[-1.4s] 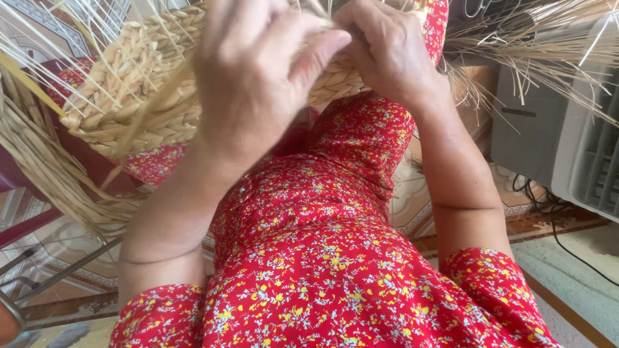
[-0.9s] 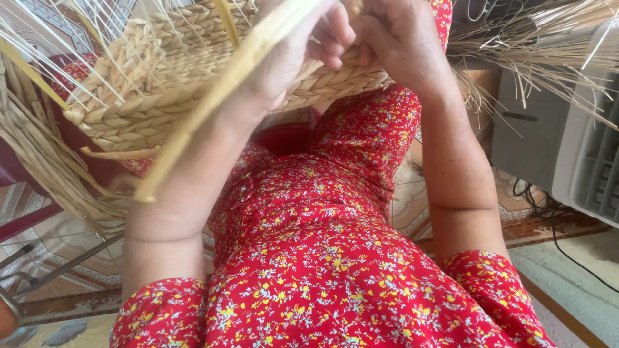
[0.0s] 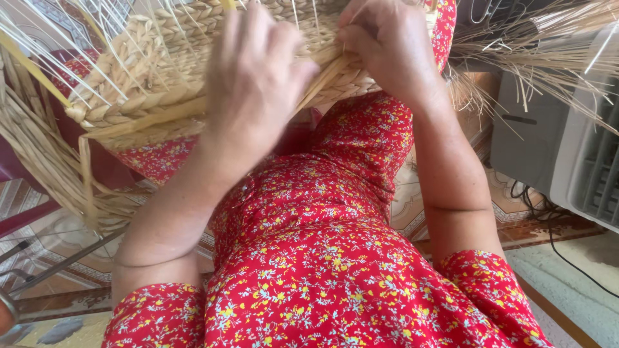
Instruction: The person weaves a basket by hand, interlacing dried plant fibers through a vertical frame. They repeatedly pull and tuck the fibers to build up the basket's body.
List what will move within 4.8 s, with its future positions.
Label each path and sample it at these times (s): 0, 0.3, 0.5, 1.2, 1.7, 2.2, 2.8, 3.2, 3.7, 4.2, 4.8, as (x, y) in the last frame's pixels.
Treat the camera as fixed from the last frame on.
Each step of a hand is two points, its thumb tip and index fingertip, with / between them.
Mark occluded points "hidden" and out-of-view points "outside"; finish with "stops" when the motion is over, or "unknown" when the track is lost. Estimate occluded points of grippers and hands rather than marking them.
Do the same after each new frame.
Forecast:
woven basket with upright frame: (198, 68) (222, 68) (281, 73) (228, 71) (223, 68) (216, 59) (210, 72) (242, 54) (235, 58) (197, 71) (257, 62)
long yellowish dried fiber strand: (160, 116) (160, 120) (112, 132) (189, 93) (176, 101) (187, 77) (292, 44) (283, 73) (170, 132) (148, 157) (268, 123)
tan dried fiber strand: (314, 89) (324, 59) (137, 67) (171, 156) (197, 138) (227, 125) (264, 109) (290, 97) (291, 69) (302, 18) (155, 98)
left hand: (311, 71)/(298, 40) (301, 68)/(310, 48) (294, 48)/(284, 39) (321, 67)/(324, 54) (309, 80)/(296, 54) (320, 61)/(302, 49) (293, 56)/outside (272, 85)/(258, 74) (290, 95)/(281, 64) (290, 33)/(300, 38) (257, 76)/(252, 67)
right hand: (348, 30)/(347, 26) (381, 9)/(379, 11) (327, 52)/(329, 33) (332, 38)/(341, 36) (343, 23)/(344, 27) (324, 43)/(329, 32) (315, 36)/(312, 29) (319, 38)/(321, 31) (323, 43)/(320, 31) (318, 35)/(319, 24) (301, 43)/(303, 36)

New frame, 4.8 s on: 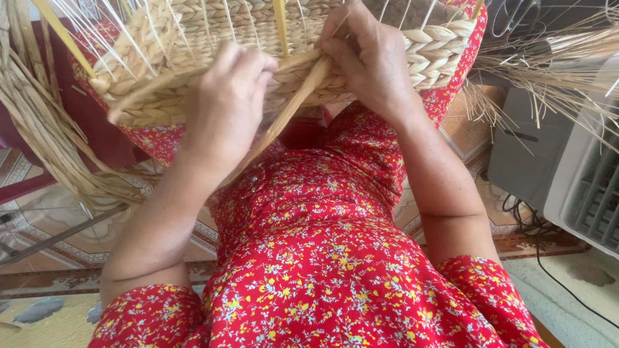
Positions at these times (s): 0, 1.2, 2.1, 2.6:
woven basket with upright frame: (280, 53) (222, 65) (289, 55) (302, 63)
long yellowish dried fiber strand: (285, 116) (157, 23) (141, 126) (91, 136)
tan dried fiber strand: (174, 79) (179, 79) (170, 107) (321, 20)
left hand: (278, 67)/(275, 57) (321, 26)/(333, 31) (281, 72)/(281, 52) (296, 35)/(295, 31)
right hand: (327, 38)/(330, 31) (337, 28)/(330, 21) (338, 29)/(336, 22) (329, 34)/(336, 16)

